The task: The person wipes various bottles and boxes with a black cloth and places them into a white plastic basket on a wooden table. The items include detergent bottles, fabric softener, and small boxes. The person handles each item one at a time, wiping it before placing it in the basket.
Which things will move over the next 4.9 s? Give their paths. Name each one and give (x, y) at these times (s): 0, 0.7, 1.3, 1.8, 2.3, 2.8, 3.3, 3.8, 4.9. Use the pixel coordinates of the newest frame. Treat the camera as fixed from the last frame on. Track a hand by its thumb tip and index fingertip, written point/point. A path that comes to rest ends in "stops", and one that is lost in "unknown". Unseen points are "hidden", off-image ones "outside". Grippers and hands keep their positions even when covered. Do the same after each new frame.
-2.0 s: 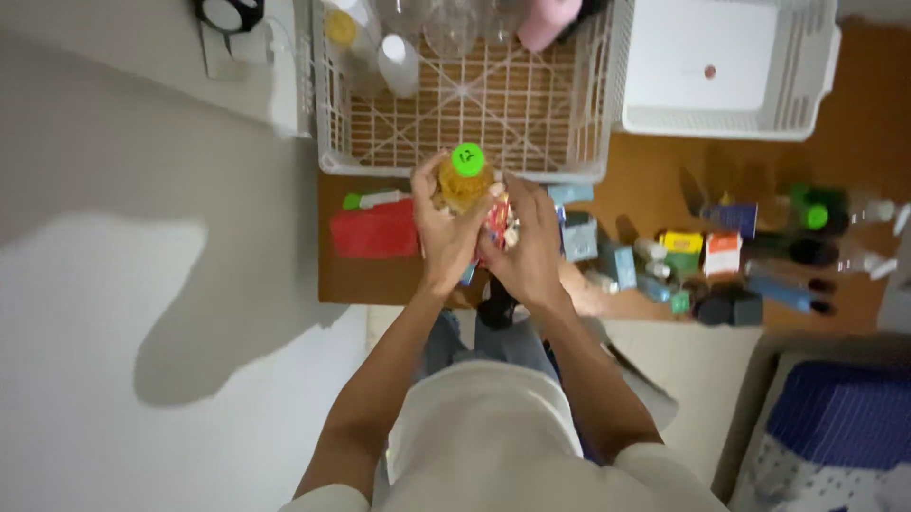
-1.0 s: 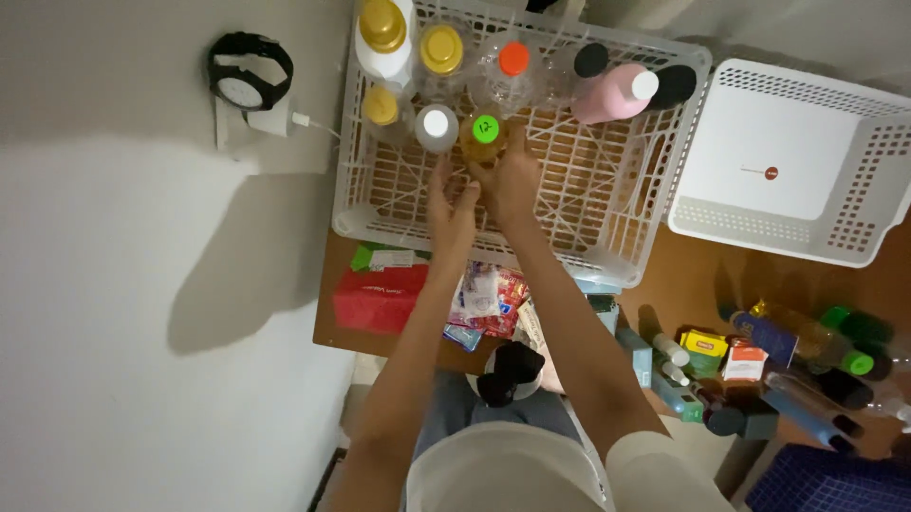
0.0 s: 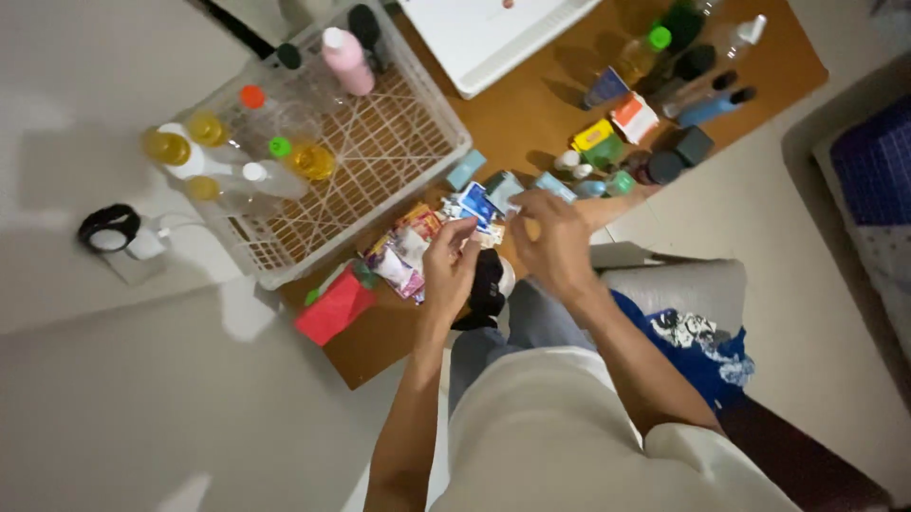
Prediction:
blue sunscreen tube: (605, 88) (683, 91) (664, 103) (455, 288) (423, 347) (440, 364) (384, 353) (426, 361) (453, 355)
black cloth: (485, 284) (485, 284) (485, 284) (485, 284) (492, 316) (468, 290) (428, 376) (447, 346) (490, 316)
left hand: (475, 237)/(474, 222) (663, 137)/(657, 122) (660, 137)/(637, 99) (480, 296)/(466, 293) (399, 356)/(422, 337) (427, 369)/(445, 346) (368, 372)/(390, 338) (402, 365)/(428, 337) (463, 352)/(457, 334)
right hand: (514, 217)/(513, 204) (712, 91)/(719, 83) (716, 97)/(715, 88) (521, 299)/(512, 280) (492, 331)/(481, 320) (468, 296)/(457, 277) (422, 398)/(412, 359) (473, 386)/(453, 370) (472, 351)/(461, 343)

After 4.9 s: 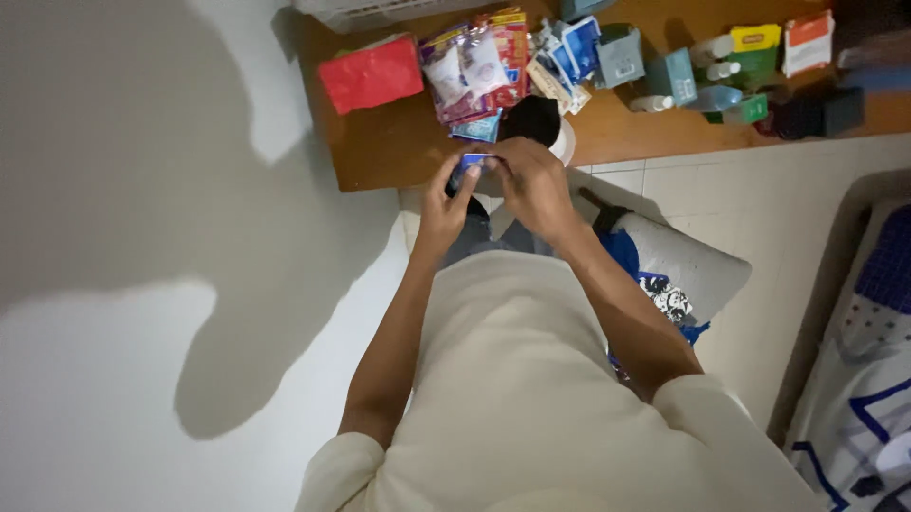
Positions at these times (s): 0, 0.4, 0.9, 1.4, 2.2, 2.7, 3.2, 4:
blue sunscreen tube: (470, 165) (420, 149) (419, 150) (412, 151) (433, 153) stops
black cloth: (531, 122) (531, 122) (531, 122) (531, 122) (531, 122) (531, 122) (536, 139) (516, 52)
red and green refill pouch: (372, 74) (372, 74) (372, 74) (372, 74) (382, 76) (369, 87) (400, 77) (434, 96)
left hand: (478, 170)/(475, 153) (436, 171)/(419, 143) (440, 172)/(424, 142) (437, 171)/(423, 140) (375, 99)/(325, 62) (373, 91)/(345, 60) (378, 79)/(372, 82) (386, 120)/(409, 86)
right hand: (495, 163)/(488, 148) (457, 152)/(443, 134) (446, 156)/(438, 134) (448, 156)/(440, 133) (418, 67)/(407, 25) (425, 77)/(403, 52) (521, 167)/(540, 130) (477, 147)/(476, 121)

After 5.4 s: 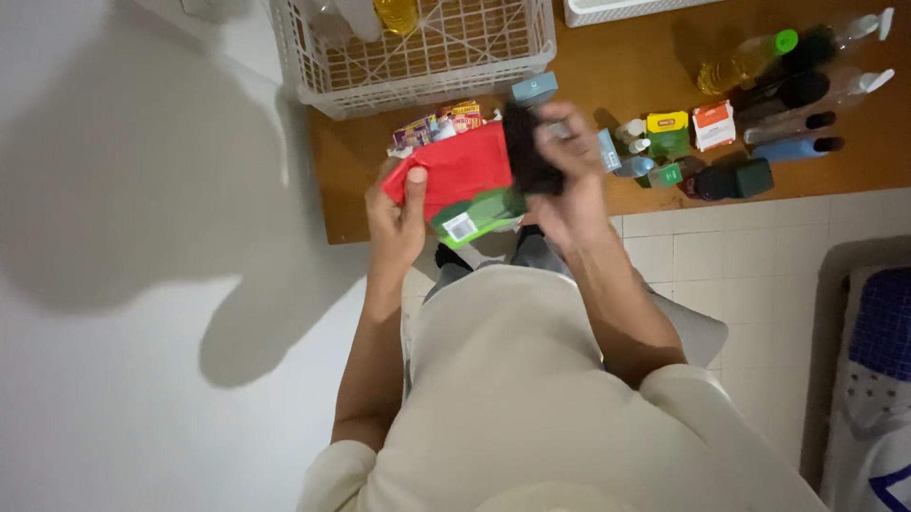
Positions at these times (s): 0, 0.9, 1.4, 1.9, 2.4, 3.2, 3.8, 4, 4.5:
black cloth: (530, 149) (498, 104) (527, 139) (537, 137) (514, 187) (496, 123) (527, 120) (536, 119) (493, 139)
red and green refill pouch: (458, 179) (447, 123) (460, 146) (464, 138) (470, 139) (462, 136) (475, 155) (491, 155) (474, 170)
left hand: (419, 168)/(429, 169) (396, 145)/(419, 115) (409, 144)/(429, 133) (457, 134)/(424, 115) (441, 118)/(458, 133) (461, 148)/(455, 126) (472, 185)/(474, 172) (473, 185)/(470, 157) (461, 186)/(464, 154)
right hand: (541, 136)/(544, 113) (495, 149)/(492, 119) (536, 119)/(532, 94) (494, 147)/(529, 121) (492, 179)/(506, 158) (493, 147)/(496, 112) (516, 108)/(490, 109) (545, 100)/(542, 104) (509, 145)/(497, 133)

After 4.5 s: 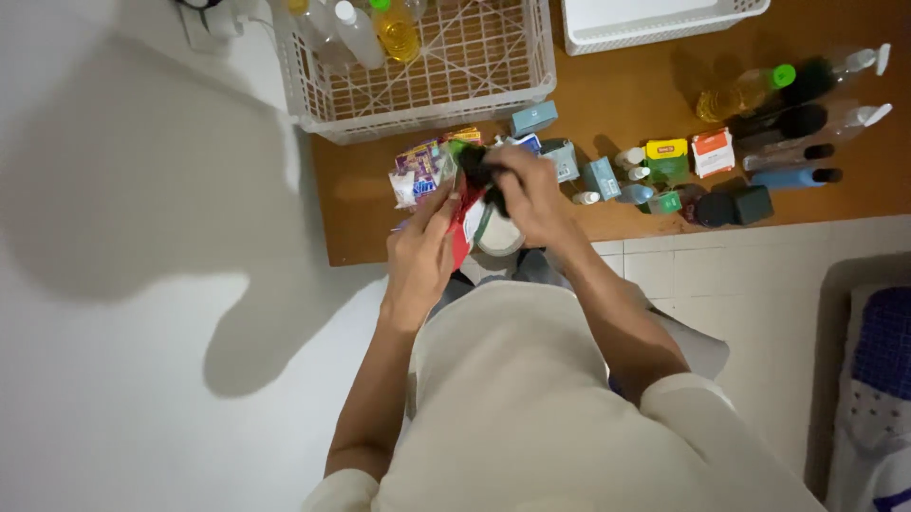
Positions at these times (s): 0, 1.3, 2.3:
black cloth: (483, 174) (440, 180) (535, 154)
red and green refill pouch: (464, 206) (439, 175) (453, 182)
left hand: (452, 221)/(454, 191) (392, 185)/(410, 160) (405, 178)/(423, 160)
right hand: (499, 179)/(487, 168) (434, 249)/(427, 199) (529, 195)/(530, 166)

